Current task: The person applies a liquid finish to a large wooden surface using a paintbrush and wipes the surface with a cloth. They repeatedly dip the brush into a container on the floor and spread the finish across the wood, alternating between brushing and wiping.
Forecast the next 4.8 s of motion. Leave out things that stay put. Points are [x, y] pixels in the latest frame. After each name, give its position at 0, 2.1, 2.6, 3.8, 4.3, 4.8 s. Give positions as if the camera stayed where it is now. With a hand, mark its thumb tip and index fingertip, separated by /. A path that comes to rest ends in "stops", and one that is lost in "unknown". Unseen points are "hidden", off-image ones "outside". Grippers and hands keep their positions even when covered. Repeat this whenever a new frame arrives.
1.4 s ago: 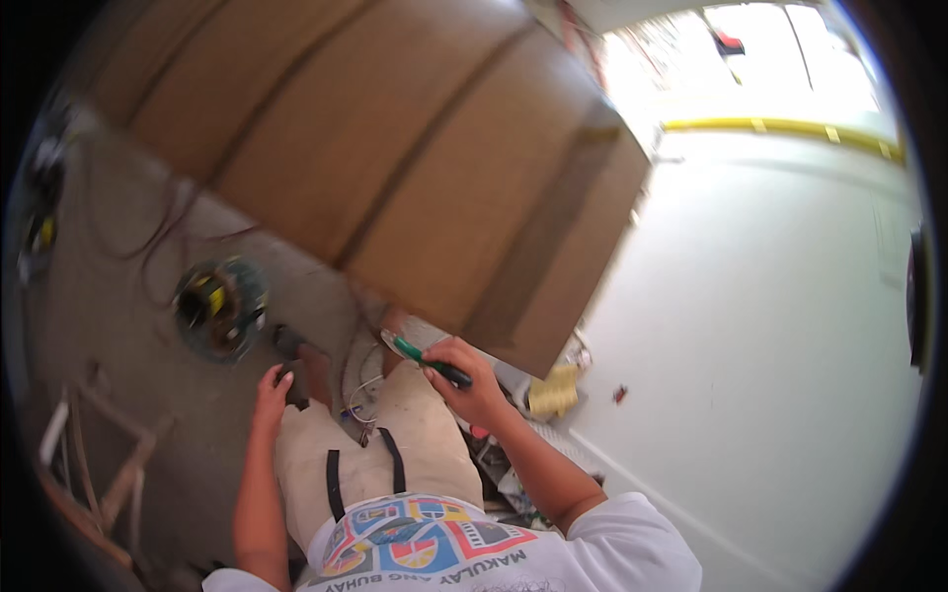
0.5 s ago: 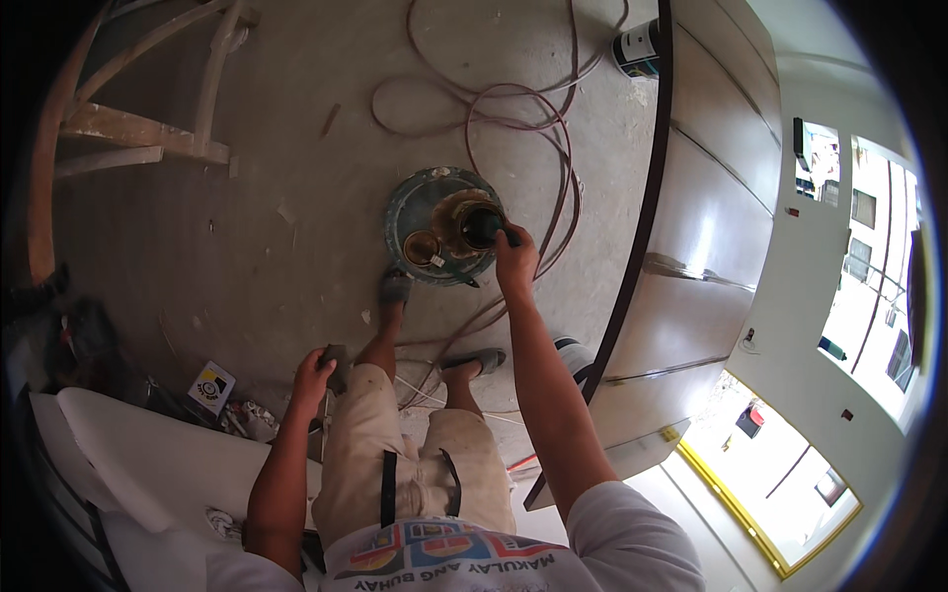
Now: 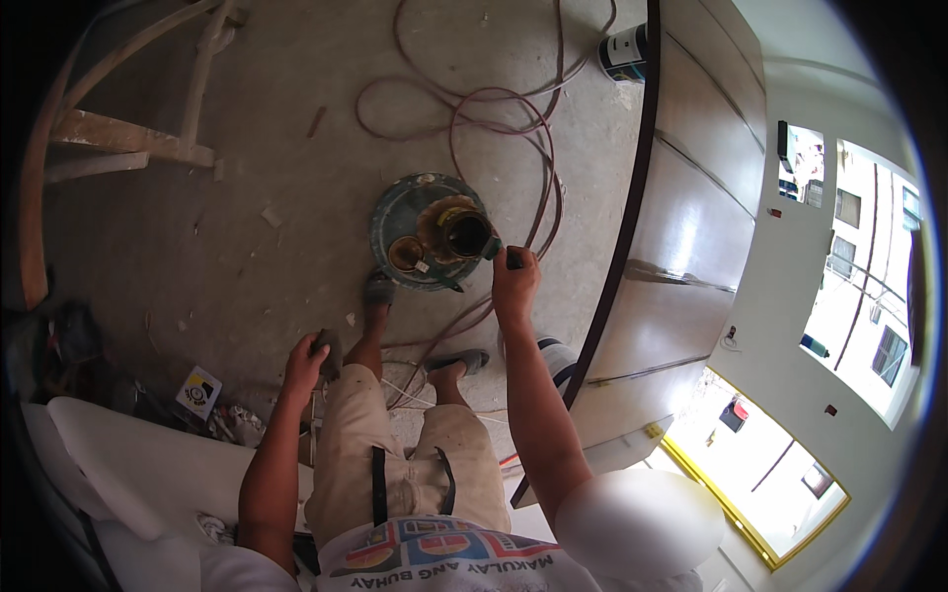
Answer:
green-handled paintbrush: [496, 250] [553, 475] [561, 495] [580, 492] [569, 501] [547, 502]
small stained wiping cloth: [329, 354] [598, 408] [571, 446] [662, 417] [607, 439] [566, 457]
left hand: [327, 348]/[325, 337] [606, 401]/[607, 392] [562, 448]/[565, 453] [660, 417]/[661, 418] [605, 437]/[607, 441] [565, 453]/[569, 457]
right hand: [502, 251]/[508, 251] [556, 488]/[557, 479] [557, 513]/[558, 506] [576, 511]/[575, 503] [564, 521]/[566, 512] [538, 523]/[540, 514]

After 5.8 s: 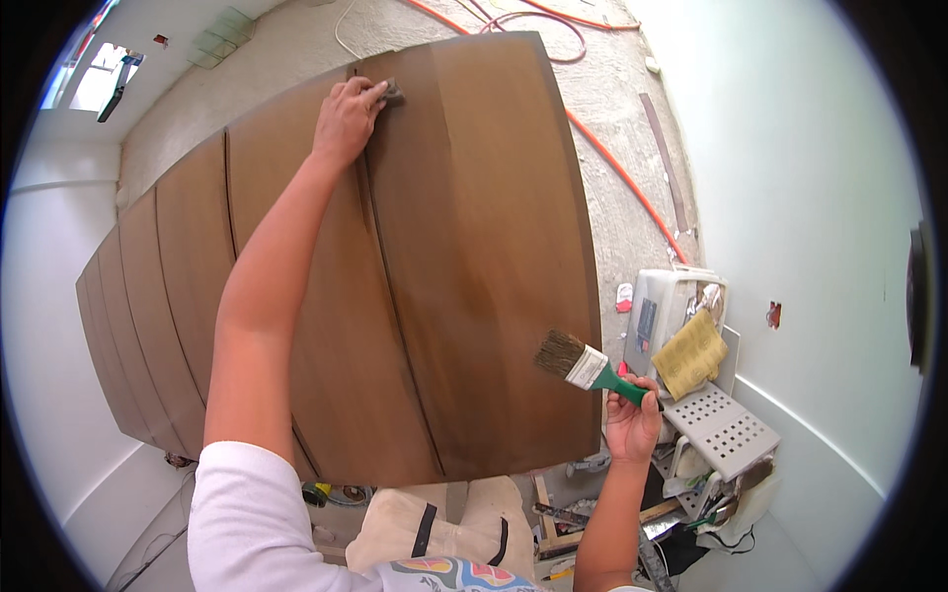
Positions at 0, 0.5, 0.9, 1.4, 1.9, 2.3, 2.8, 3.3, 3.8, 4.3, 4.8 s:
green-handled paintbrush: [603, 374] [579, 346] [584, 389] [604, 432] [597, 388] [588, 345] [619, 368] [632, 442] [611, 388] [537, 168] [549, 466]
small stained wiping cloth: [385, 93] [375, 82] [442, 406] [468, 469] [402, 151] [385, 29] [477, 336] [512, 461] [461, 156] [400, 68] [420, 337]
left hand: [380, 103]/[385, 84] [369, 92]/[376, 81] [430, 418]/[444, 402] [453, 480]/[470, 468] [391, 162]/[399, 144] [386, 33]/[389, 24] [462, 351]/[476, 334] [494, 478]/[516, 462] [444, 162]/[459, 147] [392, 68]/[393, 51] [416, 343]/[417, 322]
right hand: [655, 395]/[639, 380] [636, 365]/[620, 347] [644, 412]/[627, 393] [656, 453]/[642, 435] [651, 411]/[635, 393] [646, 366]/[629, 349] [672, 397]/[657, 377] [676, 463]/[664, 447] [663, 408]/[649, 392] [556, 212]/[552, 186] [557, 503]/[555, 489]

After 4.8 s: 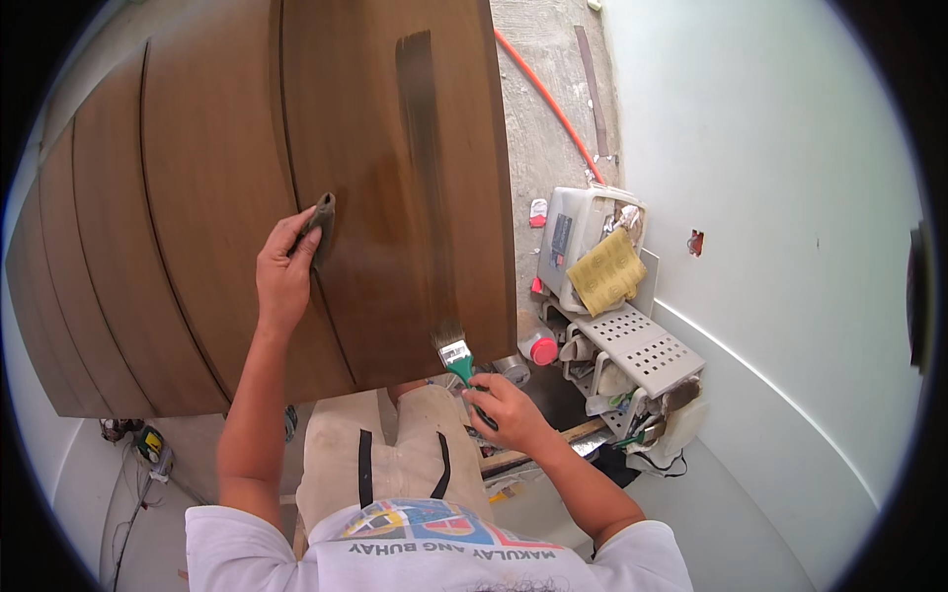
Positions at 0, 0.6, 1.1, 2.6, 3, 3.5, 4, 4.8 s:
green-handled paintbrush: [462, 367] [464, 16] [553, 60] [565, 314] [606, 369] [606, 397] [606, 342] [579, 247]
small stained wiping cloth: [318, 223] [350, 146] [435, 59] [475, 13] [505, 331] [509, 310] [512, 197] outside
left hand: [315, 229]/[316, 208] [336, 165]/[346, 138] [418, 70]/[432, 63] [451, 16]/[475, 4] [483, 339]/[507, 316] [488, 320]/[509, 303] [485, 217]/[507, 197] outside
right hand: [475, 408]/[470, 391] [497, 1]/[492, 6] [601, 75]/[591, 70] [607, 354]/[599, 336] [635, 408]/[632, 389] [629, 429]/[627, 414] [637, 377]/[633, 361] [626, 286]/[617, 271]

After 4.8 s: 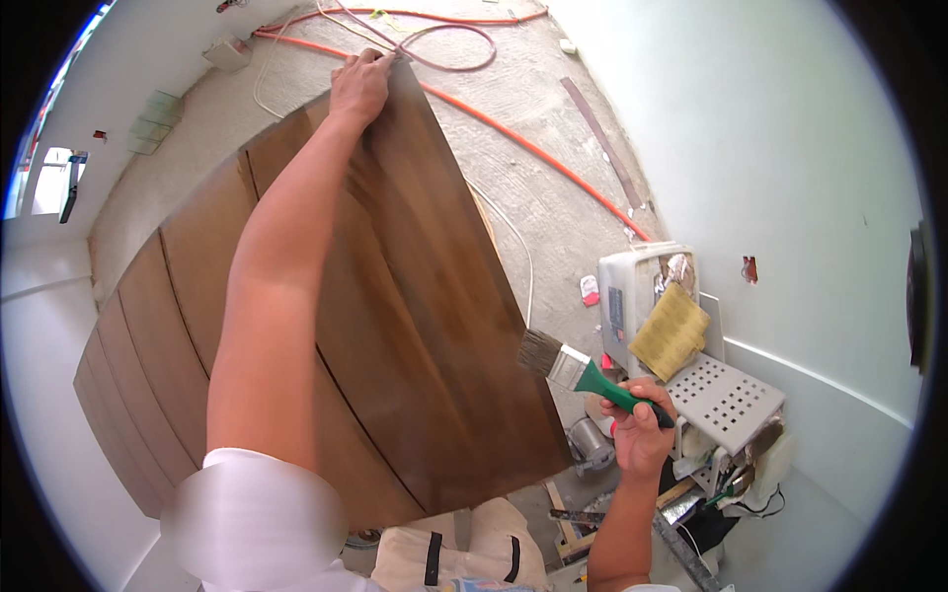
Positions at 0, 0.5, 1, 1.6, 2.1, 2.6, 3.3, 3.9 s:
green-handled paintbrush: [590, 377] [639, 427] [650, 469] [625, 438] [585, 379] [598, 402] [608, 425] [532, 332]
small stained wiping cloth: [388, 61] [543, 423] [547, 430] [464, 313] [363, 61] [436, 210] [381, 93] [524, 484]
left hand: [382, 69]/[393, 56] [524, 443]/[542, 417] [534, 459]/[551, 438] [441, 331]/[459, 307] [351, 62]/[360, 51] [423, 232]/[437, 210] [374, 107]/[382, 94] [506, 500]/[520, 482]
right hand: [643, 407]/[636, 389] [681, 458]/[676, 438] [684, 497]/[682, 479] [668, 467]/[662, 449] [637, 407]/[630, 390] [650, 434]/[643, 413] [655, 458]/[649, 436] [578, 330]/[566, 323]

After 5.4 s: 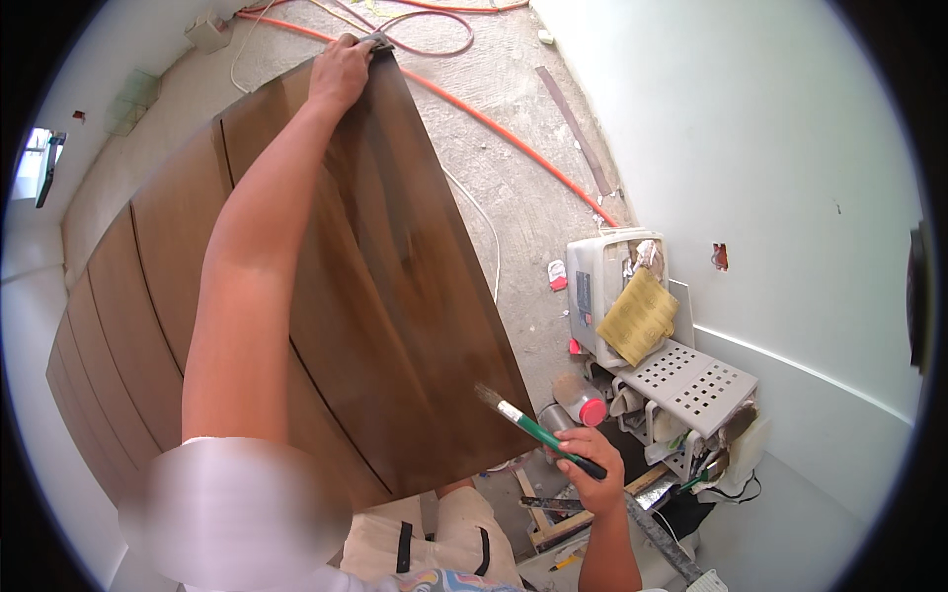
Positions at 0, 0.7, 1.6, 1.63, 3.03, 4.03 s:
green-handled paintbrush: [533, 428] [620, 478] [565, 417] [562, 412] [610, 473] [542, 396]
small stained wiping cloth: [376, 43] [535, 434] [361, 63] [356, 55] [489, 449] [374, 225]
left hand: [368, 57]/[373, 48] [516, 450]/[535, 432] [350, 71]/[354, 61] [345, 64]/[348, 54] [470, 464]/[487, 447] [363, 246]/[373, 228]
right hand: [558, 465]/[562, 449] [645, 517]/[651, 496] [600, 463]/[603, 442] [597, 460]/[600, 439] [635, 510]/[640, 489] [584, 443]/[587, 418]

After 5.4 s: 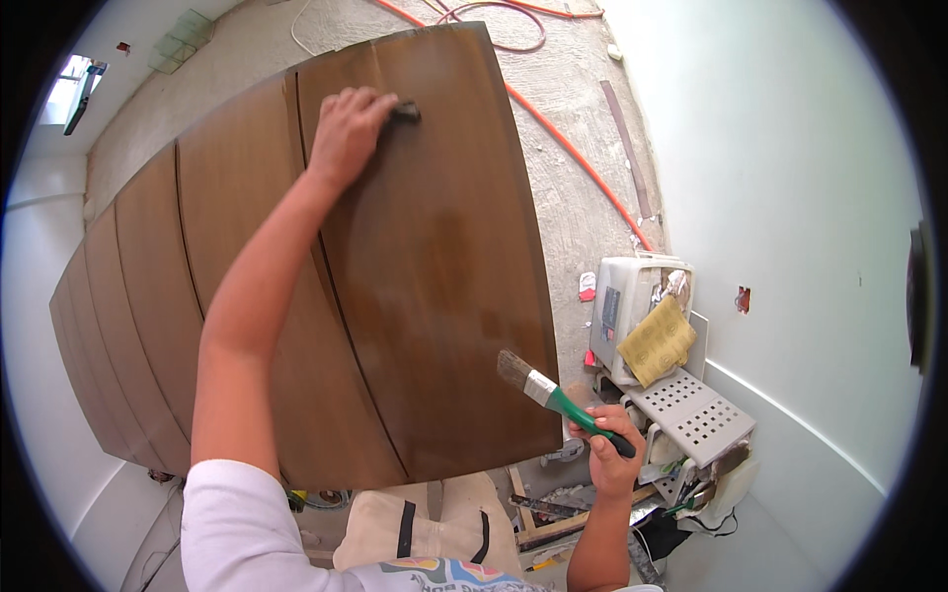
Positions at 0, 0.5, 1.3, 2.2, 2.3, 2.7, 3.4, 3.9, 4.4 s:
green-handled paintbrush: [560, 401] [550, 385] [567, 474] [519, 363] [522, 364] [555, 387] [592, 451] [582, 370] [583, 368]
small stained wiping cloth: [403, 112] [365, 46] [449, 472] [312, 40] [319, 25] [368, 190] [455, 442] [372, 69] [401, 79]
left hand: [382, 116]/[394, 99] [351, 55]/[359, 43] [434, 486]/[450, 475] [307, 47]/[309, 37] [315, 35]/[318, 26] [353, 212]/[362, 193] [431, 449]/[451, 437] [356, 73]/[366, 60] [385, 90]/[395, 75]
right hand: [595, 442]/[596, 423] [587, 428]/[589, 407] [596, 508]/[600, 488] [557, 402]/[560, 381] [561, 404]/[564, 383] [595, 428]/[595, 407] [622, 479]/[623, 462] [619, 410]/[619, 391] [620, 408]/[621, 388]

